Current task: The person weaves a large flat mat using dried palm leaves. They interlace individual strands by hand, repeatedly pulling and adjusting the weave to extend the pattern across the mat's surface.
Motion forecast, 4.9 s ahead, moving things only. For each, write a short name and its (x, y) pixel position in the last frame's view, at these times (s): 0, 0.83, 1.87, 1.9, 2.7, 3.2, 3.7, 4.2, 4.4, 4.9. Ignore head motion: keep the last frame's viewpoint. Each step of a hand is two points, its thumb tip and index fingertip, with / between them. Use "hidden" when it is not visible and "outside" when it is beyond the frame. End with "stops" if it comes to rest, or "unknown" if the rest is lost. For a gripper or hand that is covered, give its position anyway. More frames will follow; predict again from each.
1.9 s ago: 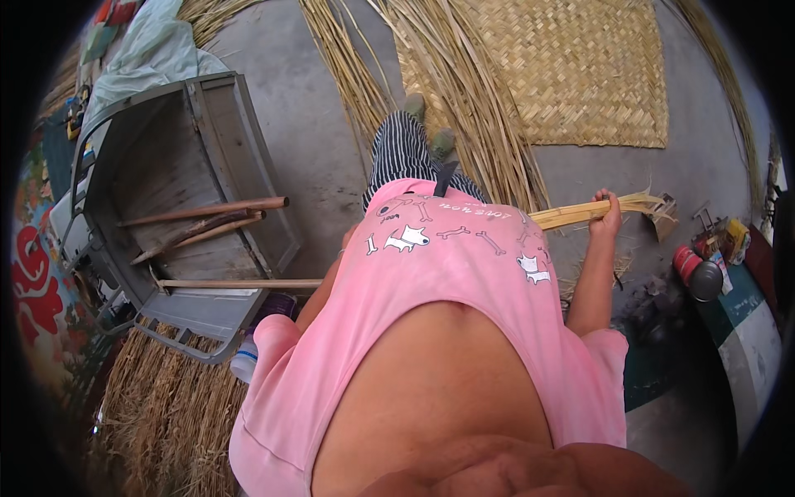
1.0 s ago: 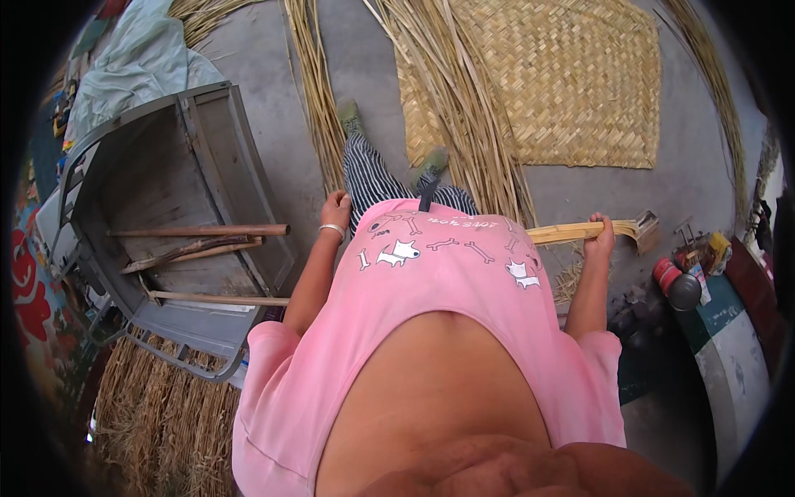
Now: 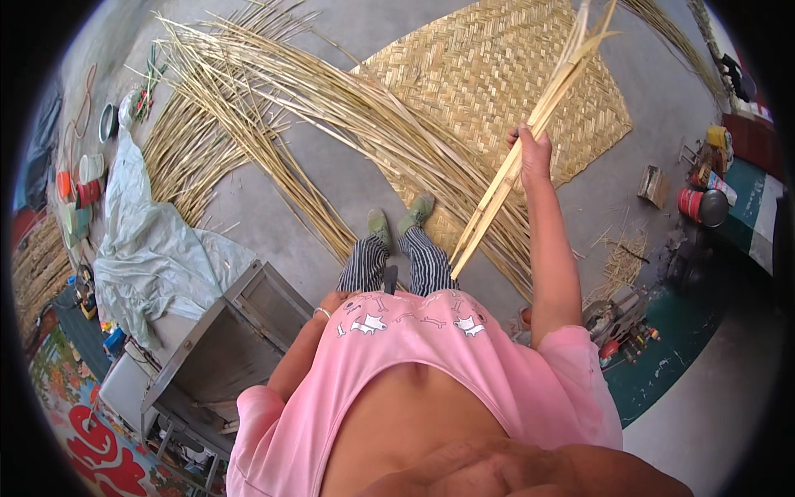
bundle of long dried strands: (379, 124) (379, 124) (379, 124) (379, 124) (380, 147) (390, 154) (406, 146) stops
wide flat dried strip: (532, 130) (450, 86) (433, 120) (430, 121) (427, 137) (420, 140) (426, 130) (427, 120) (425, 125) (438, 124)
wide flat dried strip: (534, 133) (454, 86) (433, 120) (430, 121) (426, 137) (419, 139) (425, 129) (419, 122) (414, 124) (404, 134)
narrow tapered dried strip: (528, 129) (447, 84) (432, 120) (429, 120) (425, 136) (403, 134) (415, 130) (418, 121) (411, 123) (401, 133)
left hand: (359, 292)/(354, 302) (371, 227)/(363, 231) (403, 169)/(404, 161) (402, 168)/(403, 159) (372, 141)/(371, 132) (376, 149)/(377, 143) (415, 146)/(411, 148) (413, 147)/(416, 151) (407, 149)/(408, 150) (408, 149)/(406, 150)
right hand: (520, 123)/(522, 125) (438, 86)/(438, 87) (428, 126)/(432, 125) (426, 130)/(430, 129) (420, 135)/(418, 136) (419, 135)/(416, 136) (417, 134)/(420, 134) (422, 126)/(411, 130) (419, 132)/(411, 134) (434, 127)/(431, 126)

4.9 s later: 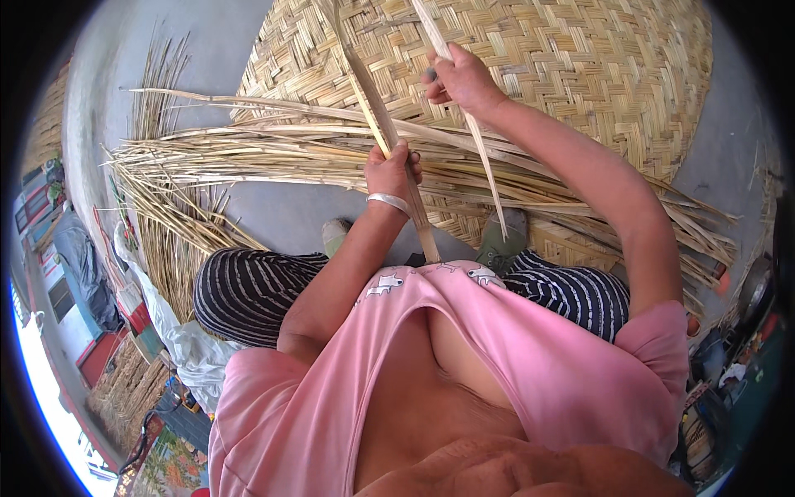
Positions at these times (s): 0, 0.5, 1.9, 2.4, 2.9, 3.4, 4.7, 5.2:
wide flat dried strip: (441, 47) (411, 62) (438, 40) (432, 67) (448, 47) (439, 47) (414, 18) (436, 34)
wide flat dried strip: (376, 112) (405, 124) (357, 110) (358, 115) (359, 117) (359, 117) (346, 98) (352, 110)
narrow tapered dried strip: (369, 112) (401, 120) (354, 112) (354, 116) (355, 117) (356, 117) (345, 98) (349, 112)
left hand: (406, 139)/(403, 144) (457, 164)/(446, 164) (381, 123)/(380, 123) (382, 126)/(380, 126) stops
right hand: (433, 59)/(428, 61) (406, 87)/(420, 71) (431, 70)/(445, 71) (428, 99)/(442, 97) (438, 64)/(445, 66) (437, 56)/(437, 57) (420, 58)/(426, 59) (427, 57)/(435, 59)

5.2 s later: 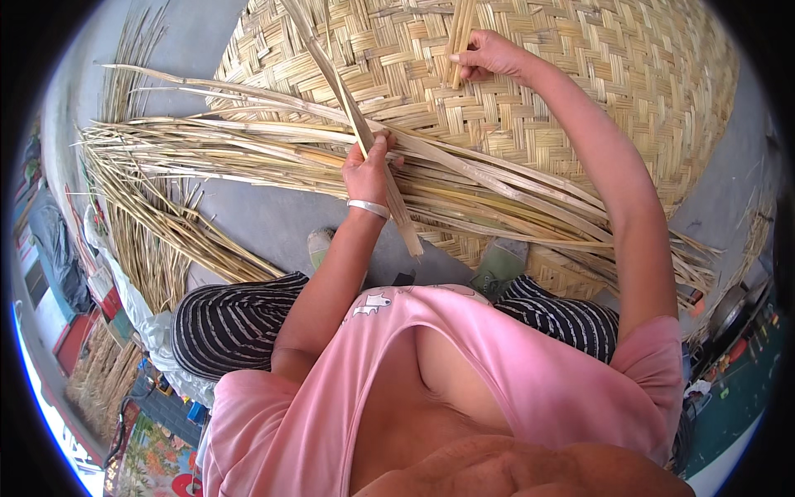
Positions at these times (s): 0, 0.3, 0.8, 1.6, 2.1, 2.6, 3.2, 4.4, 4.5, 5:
wide flat dried strip: (462, 31) (449, 51) (443, 75) (480, 65) (476, 70) (470, 80) (449, 96) (413, 1) (416, 9) (420, 23)
wide flat dried strip: (352, 109) (356, 118) (360, 123) (360, 123) (363, 124) (363, 127) (365, 116) (356, 75) (356, 73) (375, 75)
narrow tapered dried strip: (348, 112) (353, 121) (355, 123) (355, 122) (359, 124) (359, 126) (361, 116) (360, 68) (365, 66) (382, 69)
left hand: (380, 137)/(385, 131) (380, 135)/(385, 132) (382, 133)/(386, 131) (381, 133)/(385, 131) (383, 132)/(386, 131) (382, 132)/(386, 129) (389, 121)/(390, 119) (402, 133)/(402, 123) (404, 133)/(403, 124) (425, 136)/(425, 134)
right hand: (448, 57)/(455, 59) (435, 72)/(439, 72) (435, 101)/(444, 100) (474, 67)/(473, 67) (470, 72)/(470, 75) (462, 77)/(461, 75) (442, 110)/(449, 108) (427, 80)/(427, 77) (435, 93)/(434, 91) (421, 114)/(422, 113)

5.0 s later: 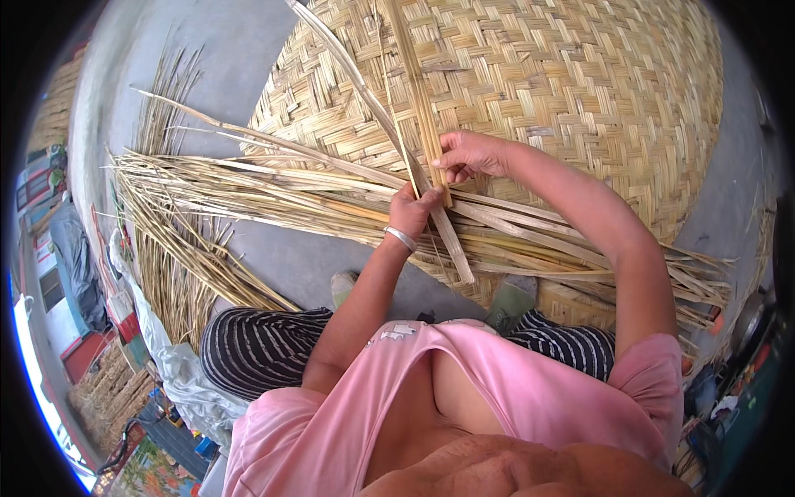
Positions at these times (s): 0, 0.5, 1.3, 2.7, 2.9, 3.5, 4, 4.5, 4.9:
wide flat dried strip: (417, 87) (445, 130) (460, 136) (452, 154) stops
wide flat dried strip: (390, 130) (414, 165) (417, 174) (401, 169) (412, 178) (423, 200) (408, 204) (403, 200) (405, 183)
narrow tapered dried strip: (396, 124) (407, 152) (409, 160) (393, 156) (399, 157) (396, 188) stops
left hand: (436, 185)/(436, 182) (439, 192)/(435, 179) (436, 195)/(435, 185) (421, 172)/(425, 168) (429, 177)/(442, 178) (444, 241)/(456, 241) (431, 245)/(425, 242) (440, 250)/(432, 247) (445, 253)/(457, 253)
right hand: (432, 164)/(432, 163) (437, 133)/(444, 133) (455, 143)/(457, 146) (453, 92)/(454, 92) (417, 161)/(426, 179) (419, 210)/(416, 216) (409, 227)/(422, 226) (402, 229)/(421, 239) (398, 189)/(382, 204)

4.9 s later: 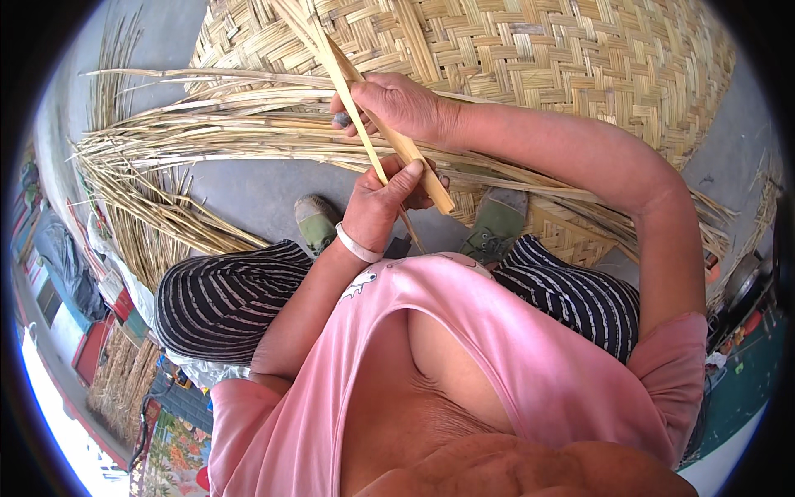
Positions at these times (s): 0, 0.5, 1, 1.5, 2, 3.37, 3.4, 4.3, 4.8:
wide flat dried strip: (356, 84) (367, 56) (384, 21) (380, 29) (388, 29) (389, 34) (389, 35) (375, 30) (364, 28)
narrow tapered dried strip: (344, 93) (329, 93) (332, 91) (334, 90) (329, 87) (377, 37) (377, 37) (317, 23) (196, 19)
left hand: (412, 163)/(427, 163) (384, 149)/(401, 147) (371, 145)/(390, 143) (357, 145)/(379, 144) (355, 143)/(377, 140) (378, 67)/(368, 61) (378, 66)/(368, 60) (319, 12)/(348, 34) (174, 32)/(224, 21)
right hand: (346, 91)/(332, 112) (382, 113)/(391, 105) (374, 12)/(380, 16) (371, 23)/(386, 24) (378, 12)/(388, 15) (369, 17)/(373, 23) (369, 16)/(373, 23) outside (364, 16)/(363, 19)

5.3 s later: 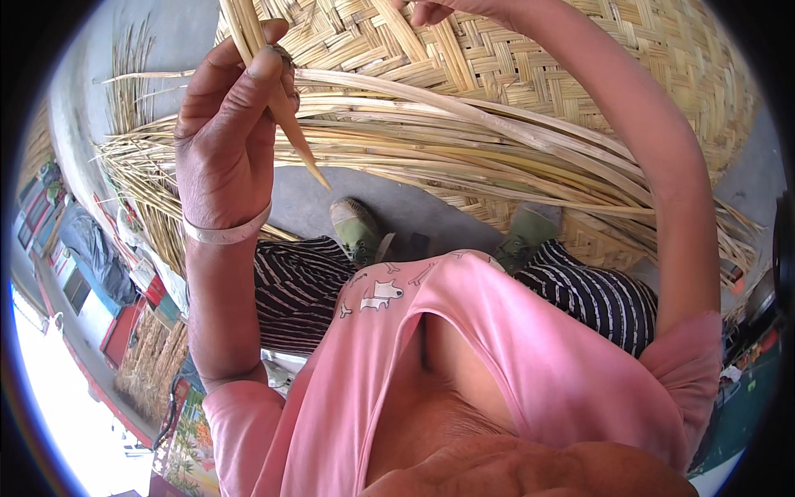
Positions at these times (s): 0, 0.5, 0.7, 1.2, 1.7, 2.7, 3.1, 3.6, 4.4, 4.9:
narrow tapered dried strip: (251, 43) (370, 43) (391, 37) (423, 28) (378, 37) (461, 10) (478, 7) (477, 19) (465, 26) (464, 27)
left hand: (249, 71)/(270, 30) outside (357, 3)/outside (381, 53)/(383, 43) (385, 63)/(402, 68) (385, 90)/(401, 106) (406, 190)/(418, 177) (409, 201)/(417, 183) (408, 197)/(415, 179) (403, 198)/(412, 179)
right hand: outside (371, 87)/(386, 99) (442, 23)/(450, 27) (415, 17)/(425, 21) (368, 6)/(376, 8) outside/(302, 1) (474, 21)/(470, 20) (480, 39)/(487, 36) (469, 41)/(476, 36) (468, 39)/(470, 39)

